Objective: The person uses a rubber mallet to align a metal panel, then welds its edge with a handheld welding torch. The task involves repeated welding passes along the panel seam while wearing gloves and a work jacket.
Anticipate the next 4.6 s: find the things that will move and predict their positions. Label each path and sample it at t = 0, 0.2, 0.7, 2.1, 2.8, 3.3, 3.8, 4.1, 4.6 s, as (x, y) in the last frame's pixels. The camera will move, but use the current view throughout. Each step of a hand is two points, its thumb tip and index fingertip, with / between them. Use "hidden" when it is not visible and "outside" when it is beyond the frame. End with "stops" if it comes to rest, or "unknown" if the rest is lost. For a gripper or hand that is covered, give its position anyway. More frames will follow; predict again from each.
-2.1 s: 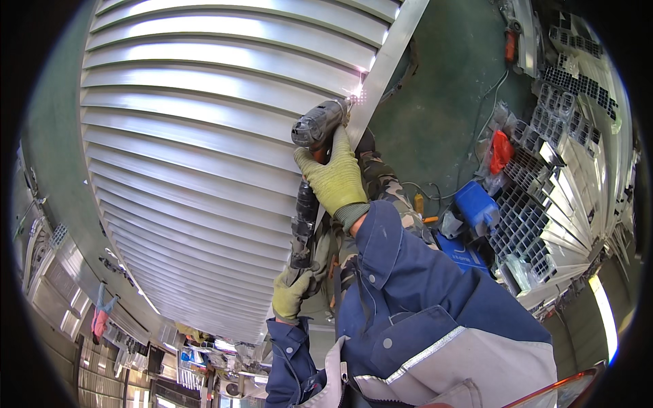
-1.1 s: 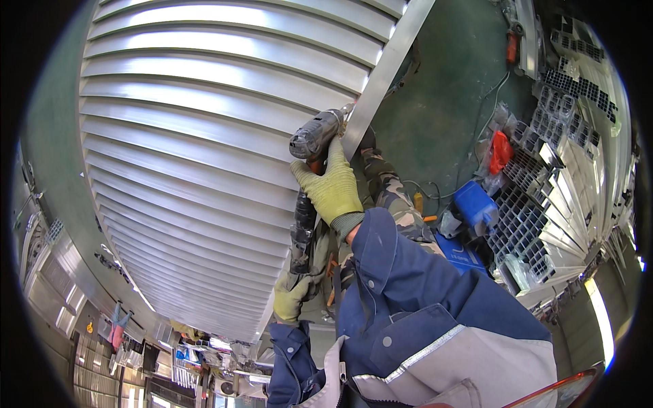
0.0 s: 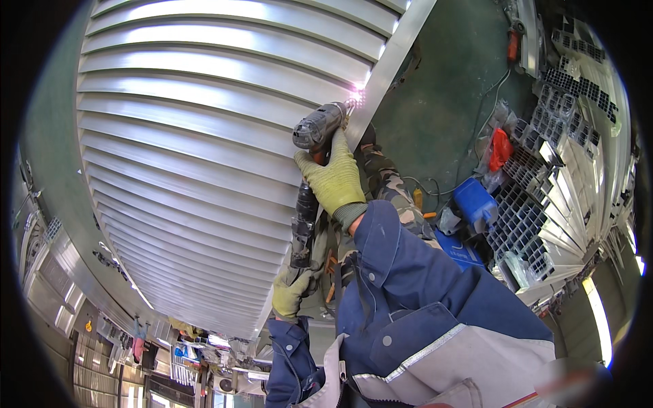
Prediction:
gray handheld welding torch with black taped cable: (315, 138) (316, 139) (313, 144) (305, 165) (304, 166) (305, 166) (304, 168) (303, 170) (300, 177)
left hand: (308, 272)/(312, 265) (308, 273)/(311, 266) (307, 274)/(310, 267) (305, 288)/(306, 279) (301, 286)/(305, 280) (302, 286)/(305, 279) (302, 287)/(305, 282) (301, 289)/(303, 284) (301, 293)/(303, 286)
right hand: (297, 156)/(330, 131) (297, 157)/(332, 131) (295, 162)/(329, 136) (286, 188)/(323, 152) (286, 186)/(316, 158) (287, 185)/(313, 161) (287, 188)/(315, 162) (285, 191)/(312, 166) (283, 197)/(311, 169)

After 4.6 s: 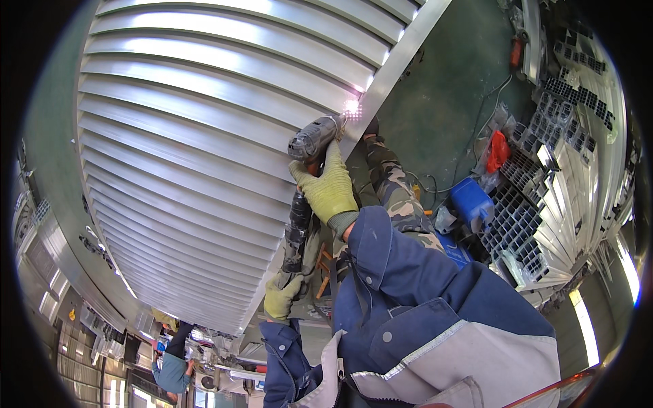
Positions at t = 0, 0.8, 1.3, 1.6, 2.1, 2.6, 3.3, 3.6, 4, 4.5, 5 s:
gray handheld welding torch with black taped cable: (309, 150) (306, 157) (302, 157) (301, 157) (301, 156) (300, 157) (300, 162) (299, 166) (297, 171) (296, 179) (294, 183)
left hand: (300, 277)/(302, 270) (297, 281)/(298, 272) (291, 274)/(293, 267) (291, 273)/(294, 267) (289, 275)/(293, 269) (289, 275)/(292, 269) (288, 278)/(290, 271) (288, 280)/(290, 274) (288, 285)/(290, 277) (287, 289)/(288, 280) (285, 290)/(287, 283)
right hand: (292, 166)/(322, 143) (288, 180)/(323, 150) (284, 177)/(316, 152) (283, 177)/(314, 152) (282, 176)/(313, 152) (282, 176)/(310, 154) (281, 182)/(310, 159) (280, 185)/(309, 162) (279, 190)/(307, 167) (277, 200)/(312, 170) (276, 202)/(304, 177)

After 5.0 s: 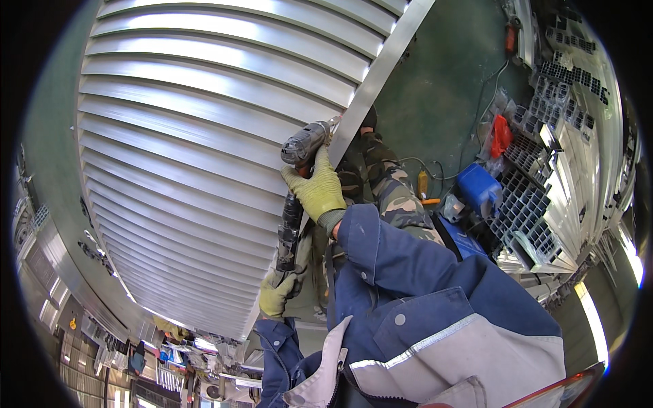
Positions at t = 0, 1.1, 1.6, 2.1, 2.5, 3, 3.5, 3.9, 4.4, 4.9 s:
gray handheld welding torch with black taped cable: (302, 153) (301, 155) (300, 158) (297, 164) (298, 167) (296, 174) (316, 166) (372, 147) (410, 174) (381, 239)
left hand: (294, 276)/(295, 269) (292, 276)/(295, 270) (291, 279)/(293, 272) (290, 282)/(293, 274) (290, 284)/(291, 276) (291, 290)/(292, 283) (324, 291)/(321, 283) (374, 282)/(365, 269) (383, 293)/(371, 277) (365, 323)/(352, 310)
right hand: (284, 169)/(313, 145) (283, 170)/(305, 152) (282, 175)/(305, 155) (280, 180)/(303, 158) (280, 184)/(302, 159) (277, 193)/(305, 164) (295, 193)/(309, 163) (354, 158)/(356, 143) (390, 169)/(386, 146) (364, 229)/(364, 210)

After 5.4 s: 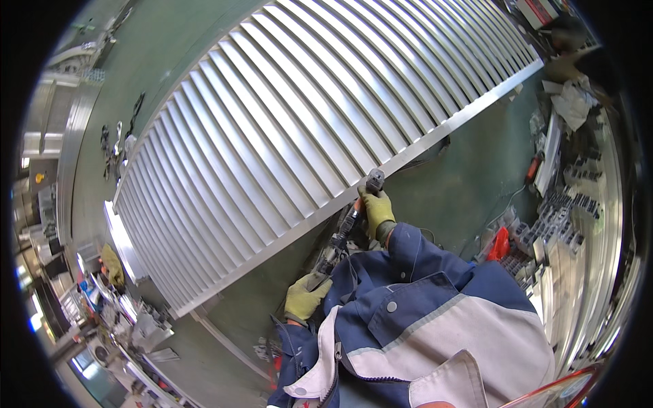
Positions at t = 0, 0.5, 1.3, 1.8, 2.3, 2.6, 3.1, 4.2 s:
gray handheld welding torch with black taped cable: (372, 186) (373, 167) (367, 156) (368, 154) (368, 154) (367, 155) (364, 157) (356, 164)
left hand: (330, 283)/(325, 277) (323, 251)/(323, 249) (312, 227)/(314, 229) (309, 227)/(311, 229) (309, 226)/(311, 228) (308, 226)/(310, 227) (305, 227)/(307, 231) (295, 235)/(298, 237)
right hand: (359, 184)/(359, 186) (355, 169)/(363, 169) (352, 158)/(370, 163) (353, 155)/(371, 161) (353, 154)/(370, 162) (352, 155)/(369, 163) (349, 157)/(367, 165) (342, 164)/(362, 169)

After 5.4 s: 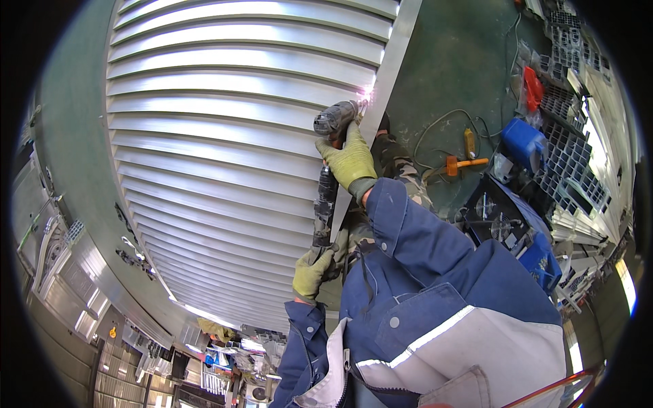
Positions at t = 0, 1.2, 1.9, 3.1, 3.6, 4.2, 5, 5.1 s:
gray handheld welding torch with black taped cable: (334, 125) (331, 137) (330, 147) (328, 152) (327, 153) (325, 159) (324, 171) (325, 173)
left hand: (331, 251)/(334, 248) (329, 259)/(333, 256) (328, 268)/(330, 263) (327, 269)/(330, 264) (327, 269)/(329, 264) (326, 274)/(329, 268) (326, 280)/(327, 272) (326, 283)/(326, 277)
right hand: (316, 143)/(347, 124) (314, 154)/(341, 135) (313, 163)/(340, 142) (312, 169)/(332, 153) (312, 171)/(334, 152) (310, 177)/(329, 162) (308, 189)/(324, 172) (309, 192)/(325, 176)

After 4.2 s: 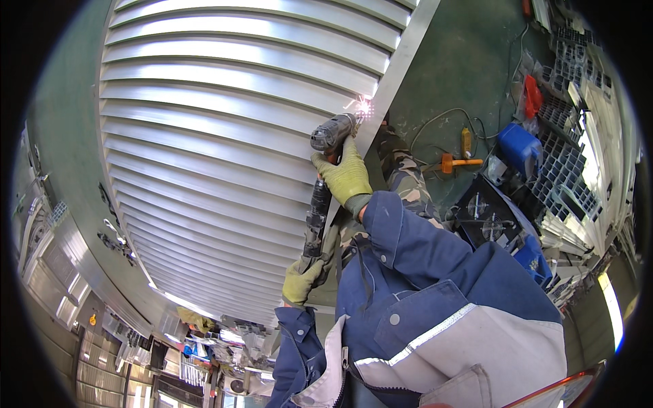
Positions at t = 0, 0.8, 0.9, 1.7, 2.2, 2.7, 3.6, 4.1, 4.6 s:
gray handheld welding torch with black taped cable: (330, 140) (327, 152) (328, 155) (326, 161) (325, 162) (325, 162) (321, 170) (319, 174) (314, 185)
left hand: (321, 263)/(324, 257) (321, 270)/(321, 261) (319, 273)/(320, 266) (318, 271)/(319, 264) (318, 271)/(318, 264) (317, 272)/(319, 266) (315, 277)/(316, 270) (316, 281)/(312, 264) (315, 288)/(316, 282)
right hand: (313, 156)/(333, 143) (311, 168)/(328, 152) (311, 172)/(328, 157) (311, 180)/(330, 162) (308, 180)/(326, 163) (309, 181)/(327, 162) (303, 189)/(320, 172) (302, 195)/(320, 174) (296, 211)/(324, 178)

